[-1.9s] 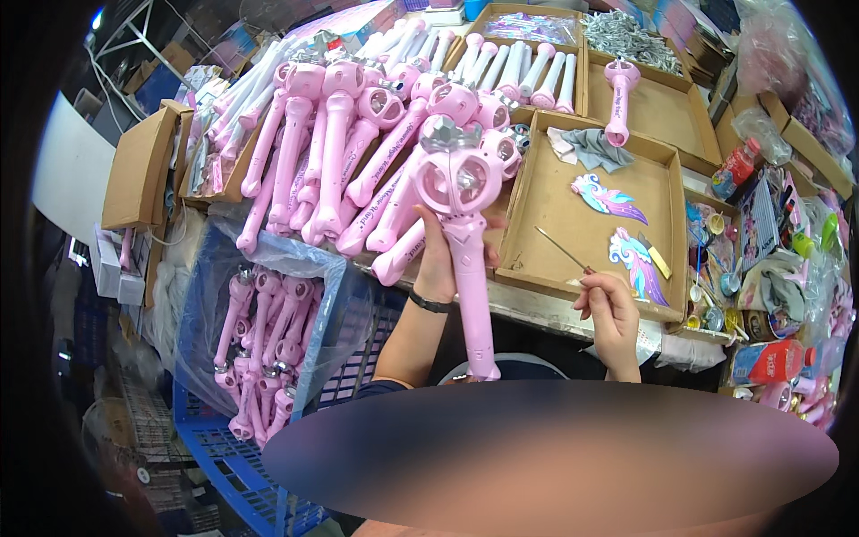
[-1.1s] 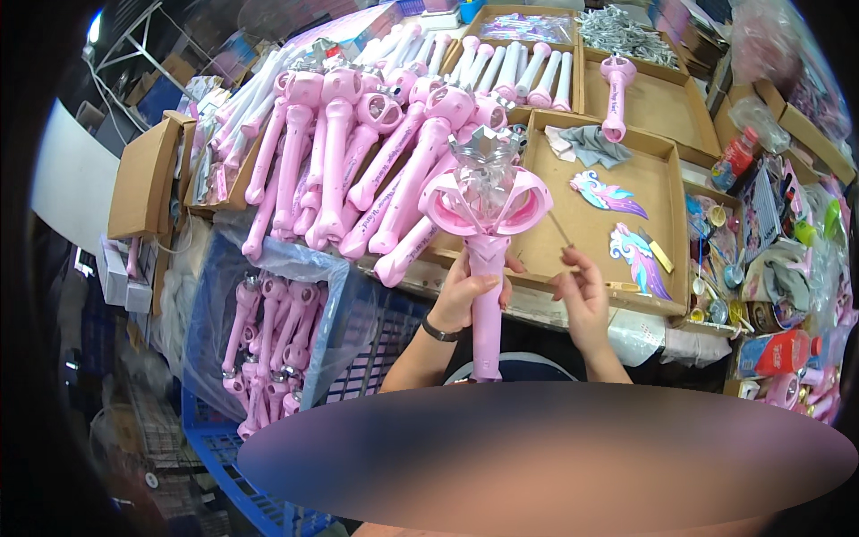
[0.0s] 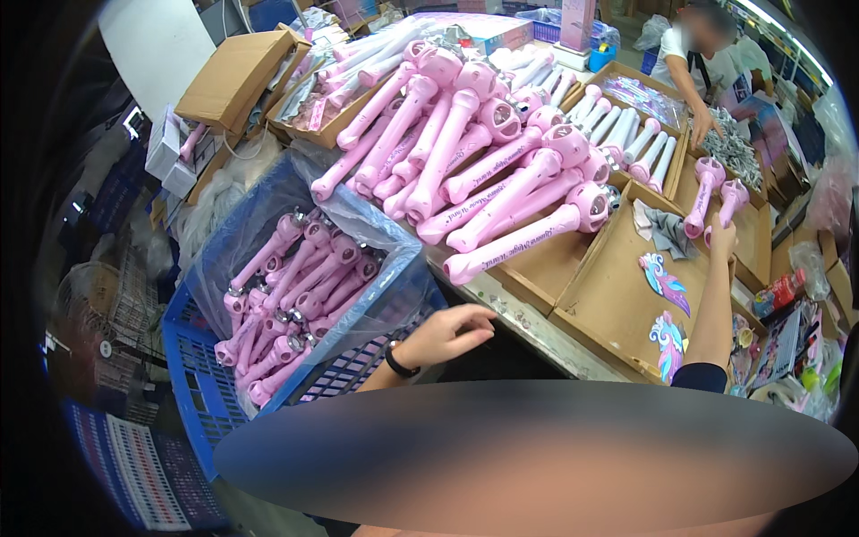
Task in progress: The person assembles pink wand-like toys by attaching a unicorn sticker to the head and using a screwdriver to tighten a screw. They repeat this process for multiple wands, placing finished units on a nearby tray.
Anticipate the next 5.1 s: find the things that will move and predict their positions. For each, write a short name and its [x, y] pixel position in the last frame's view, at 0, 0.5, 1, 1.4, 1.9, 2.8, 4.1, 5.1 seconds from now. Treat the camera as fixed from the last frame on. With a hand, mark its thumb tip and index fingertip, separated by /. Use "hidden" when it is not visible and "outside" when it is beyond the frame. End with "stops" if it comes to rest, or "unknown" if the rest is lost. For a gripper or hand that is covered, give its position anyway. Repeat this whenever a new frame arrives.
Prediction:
pink toy wand with silver crown: [454, 130] [459, 118] [554, 286] [549, 297] [554, 306] [554, 305] [553, 307] [561, 307]
small thin screwdriver: hidden hidden [651, 314] [627, 355] [608, 342] [619, 320] [633, 289] [605, 338]
left hand: [486, 333]/[492, 316] [449, 170]/[428, 146] [563, 306]/[570, 276] [554, 317]/[564, 279] [535, 257]/[569, 283] [570, 293]/[568, 271] [537, 261]/[585, 302] [554, 274]/[574, 283]
right hand: [716, 213]/[727, 218] [717, 263]/[727, 247] [645, 352]/[643, 337] [628, 386]/[647, 369] [611, 365]/[623, 356] [629, 333]/[631, 324] [614, 307]/[645, 275] [611, 365]/[625, 355]

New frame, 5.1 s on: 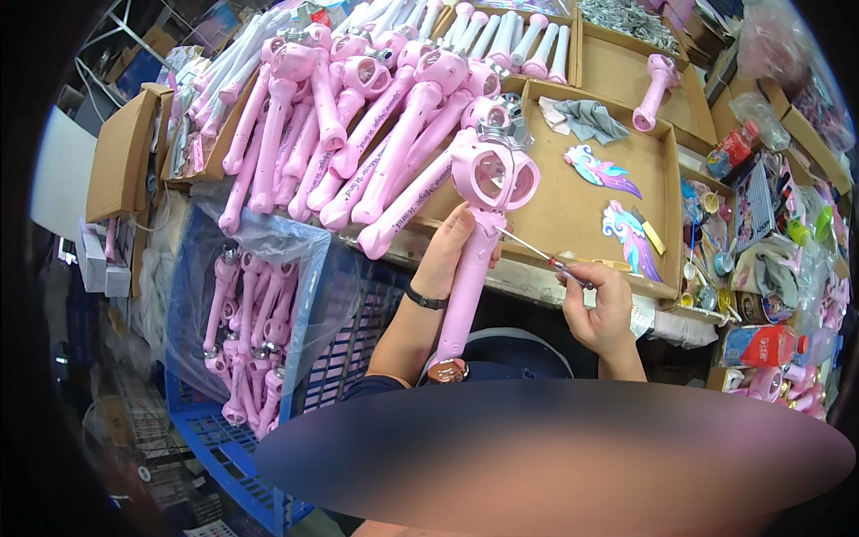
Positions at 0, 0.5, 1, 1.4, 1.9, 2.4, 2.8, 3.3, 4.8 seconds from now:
small thin screwdriver: [548, 258] [558, 245] [562, 244] [555, 244] [560, 245] [561, 245] [554, 259] [552, 270] [550, 275]
left hand: [464, 211]/[495, 210] [486, 225]/[485, 203] [487, 226]/[478, 198] [484, 224]/[478, 200] [504, 247]/[480, 199] [508, 247]/[481, 196] [511, 249]/[489, 196] [515, 256]/[486, 194] [456, 212]/[496, 227]
right hand: [566, 284]/[576, 270] [575, 265]/[583, 249] [583, 255]/[588, 265] [571, 257]/[585, 260] [576, 256]/[579, 248] [577, 256]/[581, 250] [567, 274]/[578, 263] [561, 280]/[566, 274] [557, 291]/[563, 285]

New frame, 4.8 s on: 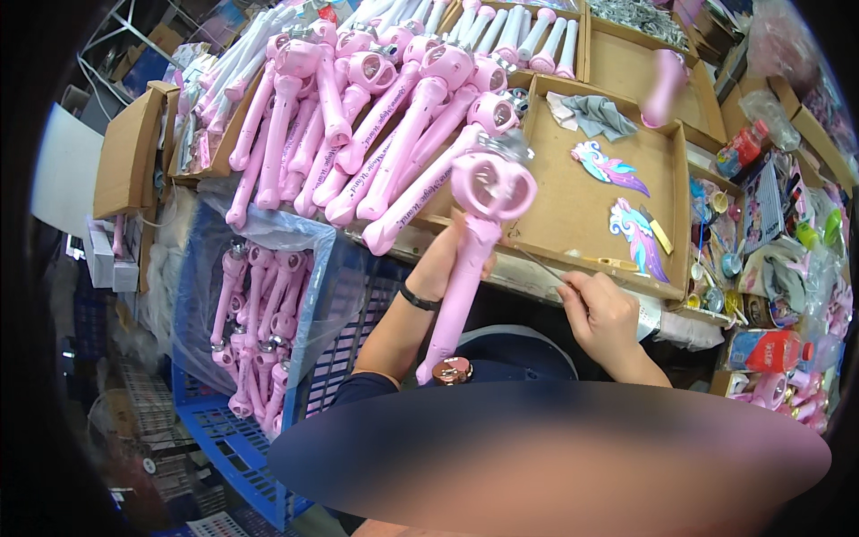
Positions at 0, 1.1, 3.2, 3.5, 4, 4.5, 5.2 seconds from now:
pink toy wand with silver crown: [475, 250] [505, 295] [504, 228] stops
left hand: [460, 209]/[501, 224] [509, 313]/[505, 251] [494, 277]/[488, 261] [497, 269]/[493, 255] [456, 282]/[455, 277] [496, 309]/[491, 310] [425, 335]/[423, 335]
right hand: [561, 290]/[568, 284] [558, 293]/[554, 309] [602, 320]/[602, 318] [582, 388]/[588, 394] [580, 388]/[595, 392] [582, 386]/[593, 392] [605, 363]/[592, 365]

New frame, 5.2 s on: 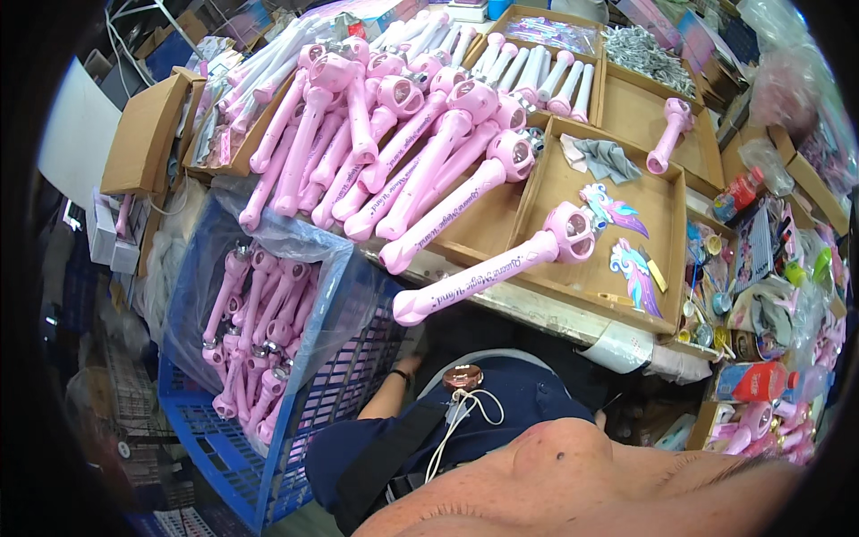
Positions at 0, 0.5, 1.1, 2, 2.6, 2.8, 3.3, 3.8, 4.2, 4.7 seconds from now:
pink toy wand with silver crown: [513, 262] [513, 262] [513, 262] [513, 262] [537, 237] [544, 174] [528, 201] [536, 213] [516, 203] [511, 202]
small thin screwdriver: hidden hidden hidden hidden hidden [573, 293] [572, 308] [630, 167] [620, 232] [555, 294]
left hand: [420, 357]/[417, 357] [473, 330]/[472, 333] [432, 370]/[430, 372] [430, 372]/[421, 368] [509, 298]/[507, 269] [543, 261]/[561, 237] [538, 203]/[536, 180] [544, 237]/[546, 199] [531, 216]/[526, 185] [460, 158]/[527, 148]
right hand: [595, 396]/[581, 397] [586, 371]/[583, 380] [587, 381]/[586, 389] [595, 399]/[597, 404] [595, 377]/[598, 380] [515, 323]/[550, 300] [507, 325]/[537, 309] [577, 175]/[592, 174] [561, 232]/[589, 226] [505, 317]/[534, 296]

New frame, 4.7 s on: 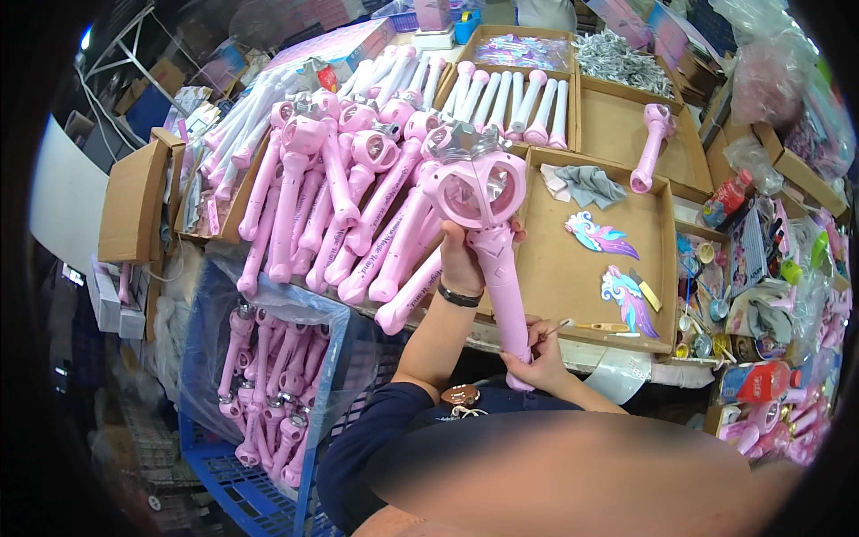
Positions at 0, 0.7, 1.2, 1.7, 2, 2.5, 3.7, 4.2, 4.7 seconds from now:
pink toy wand with silver crown: [494, 255] [502, 256] [498, 256] [488, 260] [507, 250] [513, 256] [457, 253] [458, 278] [467, 282]
small thin screwdriver: [548, 333] hidden hidden [543, 333] [566, 321] [550, 332] [571, 260] [541, 304] hidden
purple and blue wing decoration: [601, 235] [601, 235] [601, 235] [601, 235] [601, 235] [601, 235] [601, 235] [601, 235] [525, 259]
left hand: [436, 228]/[504, 202] [514, 271]/[506, 230] [504, 259]/[512, 227] [452, 228]/[492, 202] [467, 207]/[443, 177] [455, 210]/[452, 181] [420, 212]/[477, 215] [429, 233]/[506, 247] [435, 232]/[505, 241]
right hand: [502, 360]/[528, 337] [502, 354]/[528, 336] [501, 358]/[526, 341] [503, 365]/[527, 342] [523, 362]/[547, 335] [542, 364]/[548, 336] [550, 272]/[553, 283] [562, 220]/[566, 204] [513, 296]/[509, 304]

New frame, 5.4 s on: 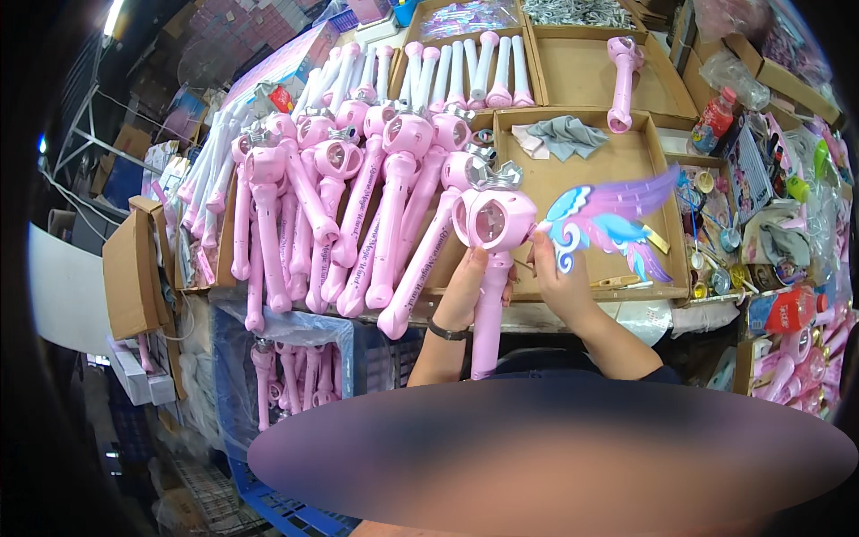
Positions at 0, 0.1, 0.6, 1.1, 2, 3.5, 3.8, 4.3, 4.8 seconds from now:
pink toy wand with silver crown: [493, 275] [496, 278] [487, 273] [488, 272] [489, 270] [448, 251] [470, 170] [558, 70] [553, 71]
purple and blue wing decoration: [601, 220] [599, 245] [556, 197] [561, 207] [591, 219] [569, 203] stops
left hand: [474, 244]/[508, 251] [481, 246]/[511, 249] [463, 243]/[503, 253] [465, 243]/[503, 254] [510, 269]/[494, 235] [470, 239]/[461, 221] [490, 226]/[487, 190] [414, 358]/[414, 342] [285, 250]/[266, 246]
right hand: [535, 240]/[529, 251] [529, 251]/[521, 263] [524, 243]/[521, 271] [517, 236]/[517, 255] [526, 248]/[524, 258] [523, 264]/[507, 254] [530, 303]/[530, 286] [561, 88]/[574, 97] [544, 251]/[548, 243]

